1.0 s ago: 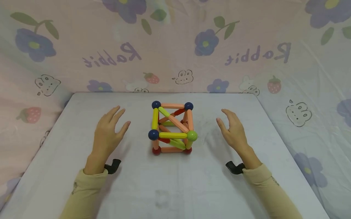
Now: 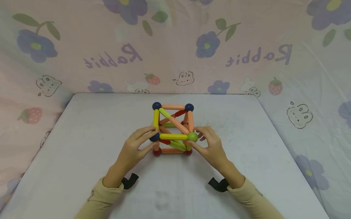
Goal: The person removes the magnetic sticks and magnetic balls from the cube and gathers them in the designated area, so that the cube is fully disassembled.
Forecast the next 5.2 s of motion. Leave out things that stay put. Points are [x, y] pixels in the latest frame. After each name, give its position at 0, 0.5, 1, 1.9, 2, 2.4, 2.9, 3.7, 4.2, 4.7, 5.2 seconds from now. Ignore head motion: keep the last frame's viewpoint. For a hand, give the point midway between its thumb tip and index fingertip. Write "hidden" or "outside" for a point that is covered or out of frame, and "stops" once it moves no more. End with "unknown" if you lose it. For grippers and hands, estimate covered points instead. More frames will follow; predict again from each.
green magnetic ball: [192, 137] [192, 138] [192, 138] [196, 138] [197, 138] [198, 138] [196, 139] [191, 140] [191, 140] [200, 135] [209, 122]
right hand: [193, 137] [189, 138] [189, 137] [192, 136] [193, 136] [193, 137] [193, 137] [189, 138] [187, 138] [193, 135] [207, 122]

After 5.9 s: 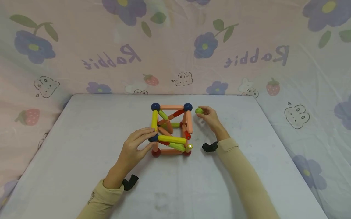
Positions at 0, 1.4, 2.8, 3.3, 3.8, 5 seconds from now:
long yellow magnetic stick: [172, 139] [172, 139] [170, 140] [172, 138] [197, 129] [195, 123]
right hand: [200, 110] [204, 107] [164, 140] [170, 137] [193, 126] [197, 119]

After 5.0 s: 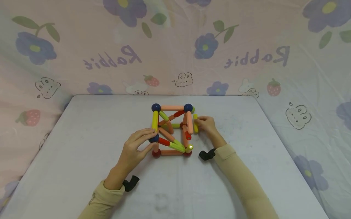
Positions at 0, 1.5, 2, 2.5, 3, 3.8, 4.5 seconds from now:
long peach magnetic stick: [190, 122] [190, 122] [190, 122] [192, 123] [196, 123] [200, 123] [199, 124]
right hand: [198, 119] [197, 116] [192, 114] [192, 114] [196, 115] [201, 117] [201, 119]

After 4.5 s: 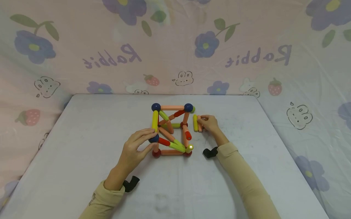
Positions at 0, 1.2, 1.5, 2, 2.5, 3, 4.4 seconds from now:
long yellow magnetic stick: [190, 148] [190, 148] [191, 148] [196, 142] [205, 130] [205, 124] [204, 123]
right hand: [201, 118] [188, 154] [189, 153] [194, 148] [205, 135] [207, 126] [195, 129]

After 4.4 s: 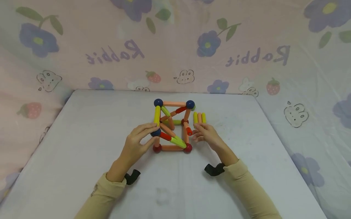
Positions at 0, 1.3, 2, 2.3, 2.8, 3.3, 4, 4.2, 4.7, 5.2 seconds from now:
short red magnetic stick: [189, 131] [196, 141] [200, 144] stops
long peach magnetic stick: [186, 125] [186, 125] [186, 125] [186, 125] [186, 125] [186, 126] [189, 127] [191, 127] [197, 124] [206, 122]
right hand: [195, 126] [196, 136] [199, 141] [198, 141] [193, 128] [187, 121] [187, 123] [188, 123] [198, 119] [207, 116]

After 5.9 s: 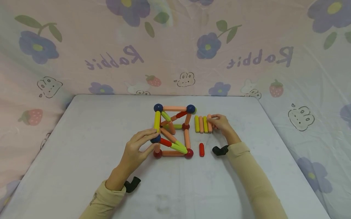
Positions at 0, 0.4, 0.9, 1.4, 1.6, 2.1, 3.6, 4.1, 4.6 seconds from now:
long peach magnetic stick: [172, 128] [172, 128] [172, 128] [172, 128] [172, 128] [172, 128] [177, 130] [182, 132] [196, 133]
right hand: [211, 118] [210, 119] [211, 122] [196, 128] [188, 130] [175, 128] [174, 125] [177, 128] [192, 127]

